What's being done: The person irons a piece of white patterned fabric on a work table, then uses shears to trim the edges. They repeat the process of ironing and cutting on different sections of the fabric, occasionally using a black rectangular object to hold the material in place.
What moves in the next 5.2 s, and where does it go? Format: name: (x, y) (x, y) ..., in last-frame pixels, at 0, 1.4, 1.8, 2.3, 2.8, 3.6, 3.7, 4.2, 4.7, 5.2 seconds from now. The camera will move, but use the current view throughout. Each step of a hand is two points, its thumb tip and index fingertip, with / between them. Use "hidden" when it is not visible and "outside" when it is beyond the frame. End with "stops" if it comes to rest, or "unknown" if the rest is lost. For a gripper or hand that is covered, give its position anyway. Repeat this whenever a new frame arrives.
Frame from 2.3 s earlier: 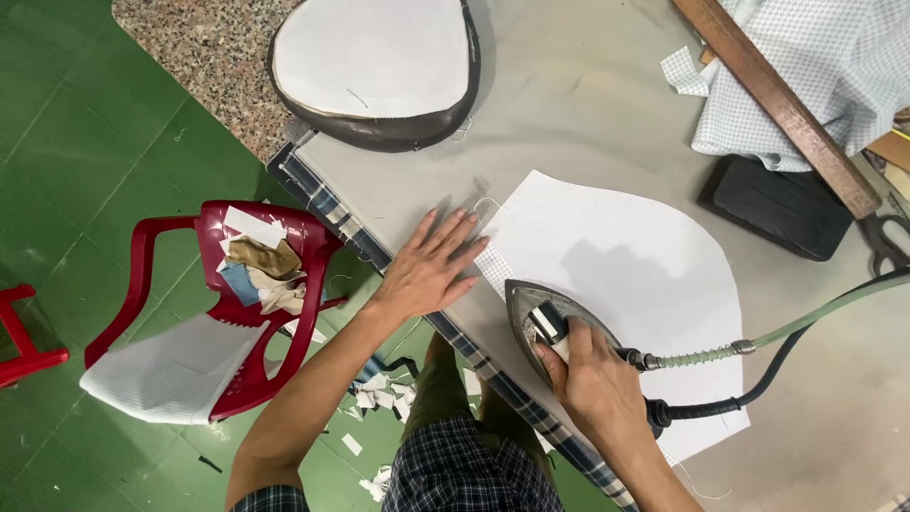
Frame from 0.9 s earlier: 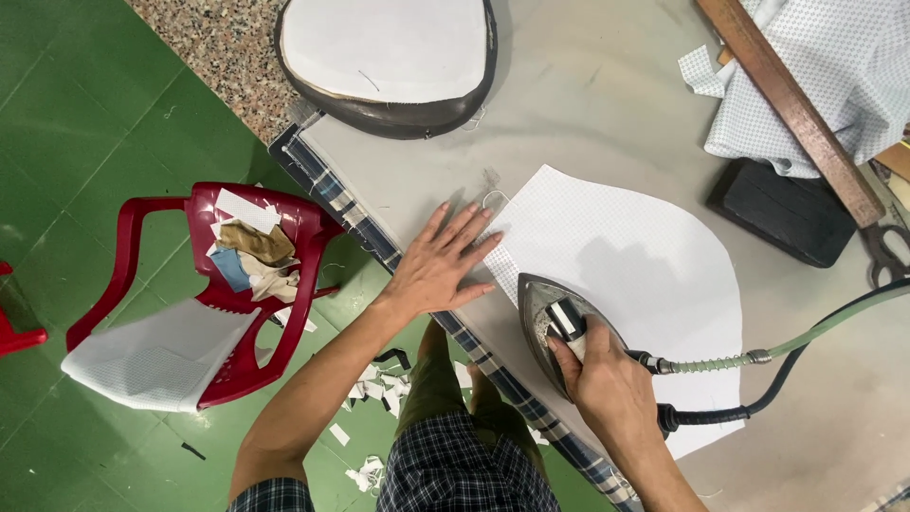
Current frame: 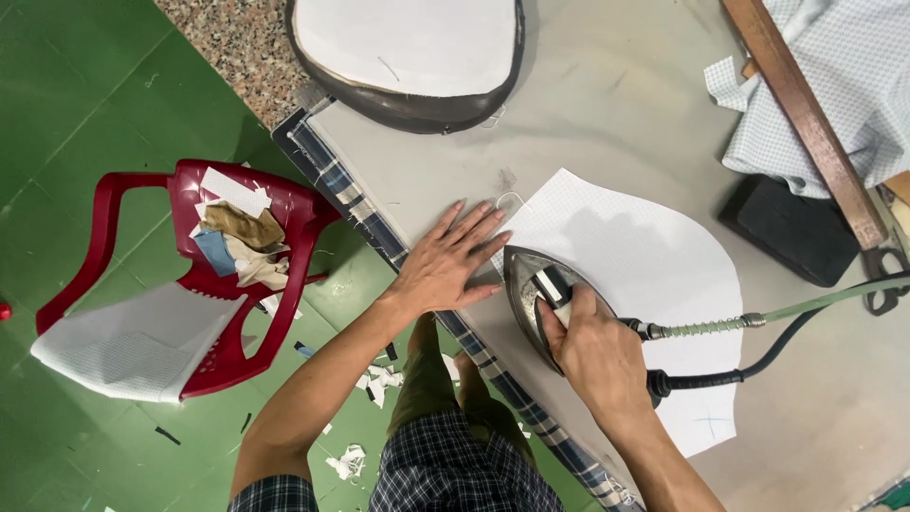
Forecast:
steam iron: (564, 316) (573, 301) (564, 306) (589, 356) (768, 500) (787, 500) (793, 496) (610, 298) (705, 315) (788, 491)
black rectangular block: (791, 230) (779, 245) (686, 176) (520, 248) (648, 458) (599, 363) (557, 305) (503, 242) (503, 244) (511, 252)
left hand: (506, 289)/(513, 237) (706, 244)/(743, 232) (630, 208)/(652, 149) (500, 277)/(507, 218) (606, 462)/(655, 455) (571, 372)/(617, 351) (549, 320)/(561, 277) (508, 270)/(493, 230) (508, 271)/(494, 229) (502, 271)/(499, 235)
right hand: (540, 311)/(576, 301) (523, 289)/(533, 283) (511, 296)/(547, 274) (532, 357)/(563, 344) (766, 483)/(781, 477) (802, 504)/(814, 479) (811, 490)/(815, 467) (593, 284)/(610, 255) (723, 268)/(731, 293) (821, 472)/(819, 482)

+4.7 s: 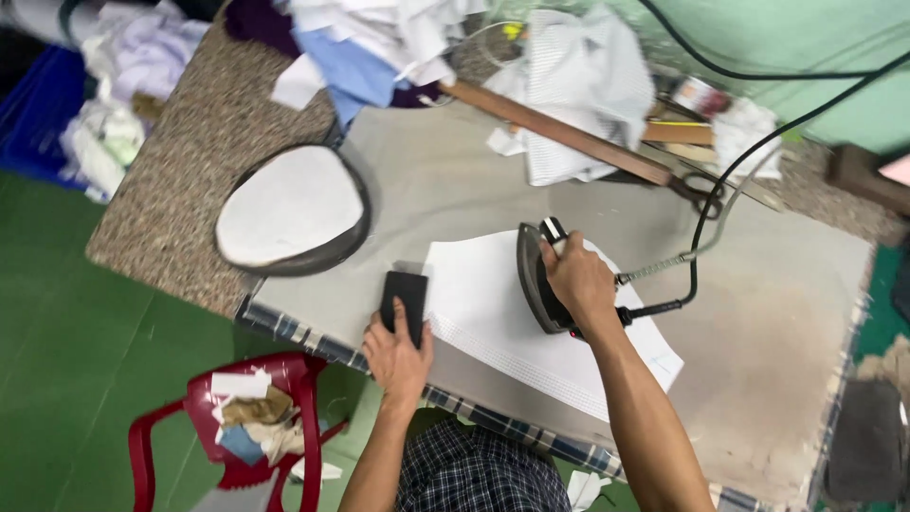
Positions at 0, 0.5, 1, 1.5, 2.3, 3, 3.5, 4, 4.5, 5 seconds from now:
steam iron: (557, 280) (709, 373) (770, 388) (768, 396) (563, 381) (678, 430) (643, 413) (636, 410) (627, 403) (619, 397)
black rectangular block: (402, 306) (407, 307) (599, 395) (562, 384) (386, 302) stops
left hand: (426, 323)/(397, 299) (424, 325)/(402, 302) (607, 415)/(604, 382) (534, 394)/(589, 373) (385, 326)/(408, 285) (591, 423)/(577, 379) (587, 422)/(568, 377) (567, 412)/(555, 368) (564, 411)/(545, 364) (561, 411)/(545, 367)
right hand: (541, 245)/(567, 257) (726, 347)/(744, 358) (784, 411)/(831, 382) (792, 371)/(793, 376) (535, 402)/(552, 383) (666, 447)/(681, 425) (627, 428)/(644, 406) (623, 428)/(640, 407) (611, 419)/(628, 397) (603, 412)/(618, 390)

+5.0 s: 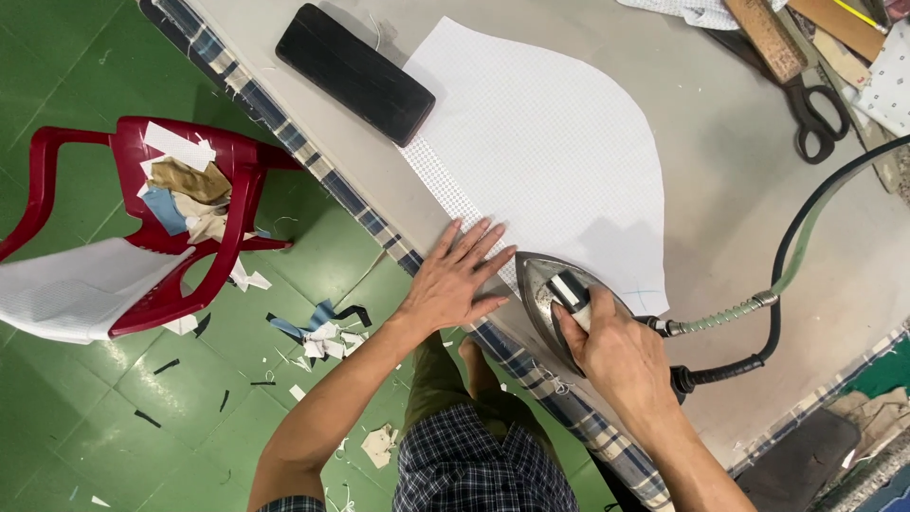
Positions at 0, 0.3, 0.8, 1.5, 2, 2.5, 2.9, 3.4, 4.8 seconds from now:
steam iron: (583, 316) (578, 309) (545, 282) (682, 367) (784, 430) (778, 377) (778, 344) stops
white patterned fabric sleeve piece: (540, 159) (540, 159) (540, 159) (540, 159) (540, 159) (540, 195) (499, 170) (484, 130) (485, 178)
black rectangular block: (355, 75) (355, 75) (355, 75) (544, 274) (708, 257) (768, 215) stops
large tailor's shears: (799, 97) (799, 97) (799, 97) (799, 97) (799, 97) (799, 97) (799, 97) (788, 104) (602, 331)
left hand: (511, 303)/(516, 250) (504, 292)/(505, 238) (400, 176)/(424, 115) (508, 312)/(593, 308) (690, 289)/(746, 278) (551, 212)/(536, 158) (451, 111)/(423, 52) (569, 233)/(568, 173) (575, 278)/(583, 257)
right hand: (560, 318)/(589, 305) (553, 315)/(583, 300) (513, 293)/(542, 277) (689, 353)/(705, 363) (810, 404)/(812, 423) (798, 342)/(806, 363) (795, 190)/(826, 167) (773, 163)/(817, 81) (605, 376)/(575, 362)

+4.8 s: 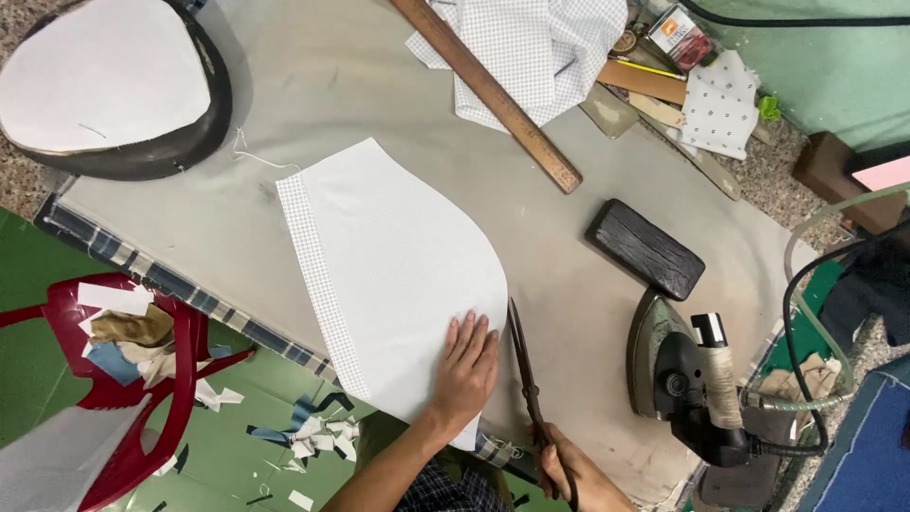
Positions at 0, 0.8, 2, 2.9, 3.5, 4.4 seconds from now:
large tailor's shears: (532, 395) (513, 368) (524, 358) (526, 346) (527, 337) (531, 321)
right hand: (541, 442)/(521, 426) (500, 413)/(500, 414) (517, 407)/(523, 416) (528, 397)/(524, 394) (530, 386)/(533, 390) (544, 371)/(550, 379)

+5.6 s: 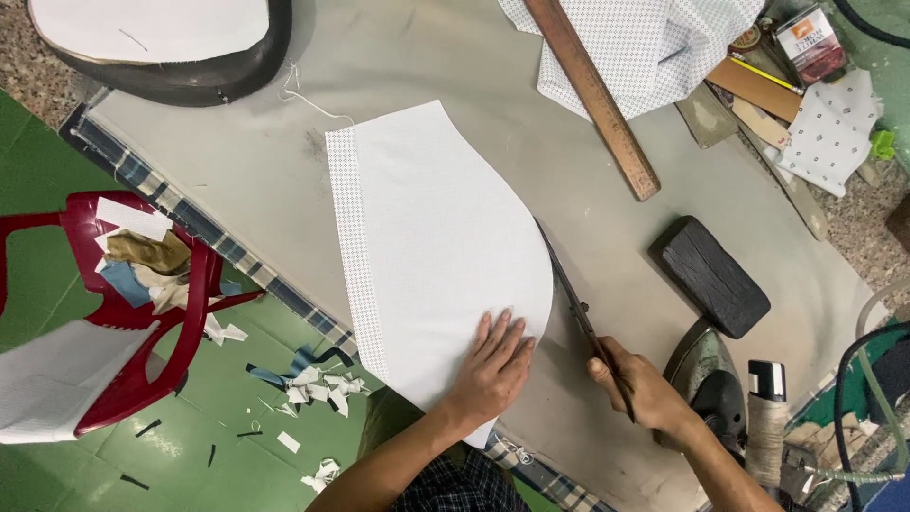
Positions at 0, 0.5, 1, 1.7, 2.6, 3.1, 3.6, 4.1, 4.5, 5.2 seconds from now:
white patterned fabric sleeve piece: (438, 263) (438, 263) (438, 263) (438, 263) (438, 263) (438, 263) (438, 263) (438, 263) (438, 263) (446, 283)
large tailor's shears: (580, 310) (576, 301) (582, 291) (578, 275) (567, 256) (562, 246) (555, 235) (545, 228) (586, 232) (624, 289)
left hand: (529, 358)/(534, 340) (528, 357)/(534, 340) (528, 358)/(534, 341) (530, 360)/(535, 341) (529, 358)/(533, 342) (529, 356)/(534, 342) (531, 358)/(535, 343) (530, 359)/(535, 343) (530, 361)/(536, 348) (408, 141)/(393, 118)
right hand: (590, 363)/(589, 368) (588, 355)/(586, 354) (604, 342)/(607, 318) (600, 328)/(594, 322) (586, 309)/(589, 307) (580, 298)/(588, 299) (574, 283)/(584, 290) (564, 274)/(577, 281) (581, 269)/(585, 283) (576, 328)/(614, 321)

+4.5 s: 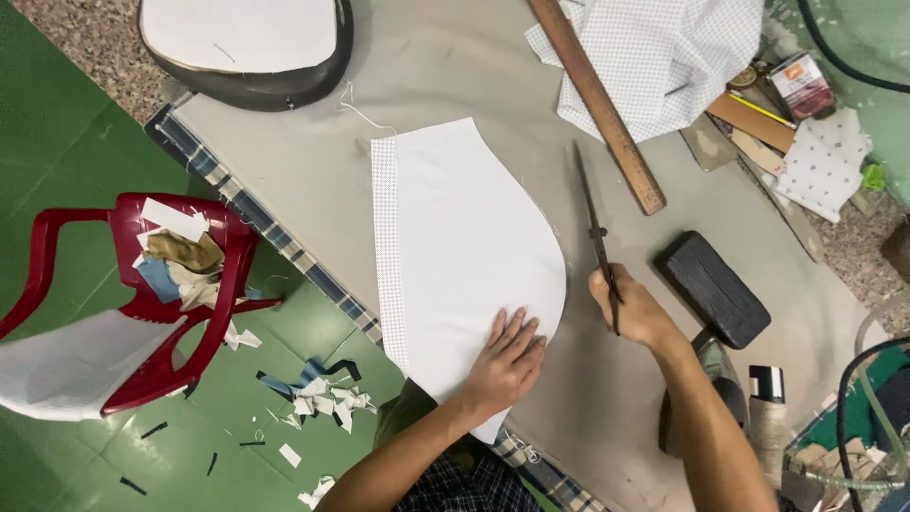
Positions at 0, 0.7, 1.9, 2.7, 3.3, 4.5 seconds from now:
white patterned fabric sleeve piece: (464, 270) (460, 282) (481, 222) (457, 203) (532, 169) (463, 235)
large tailor's shears: (597, 235) (632, 286) (629, 342) (635, 264) stops
left hand: (543, 353)/(548, 341) (441, 151)/(428, 132) (499, 152)/(488, 144) (407, 234)/(417, 224) (481, 90)/(483, 98) (433, 281)/(438, 260)
right hand: (592, 270)/(595, 288) (587, 323)/(622, 322) (571, 372)/(609, 364) (419, 305)/(494, 258) (639, 257)/(619, 225) (574, 345)/(590, 330)

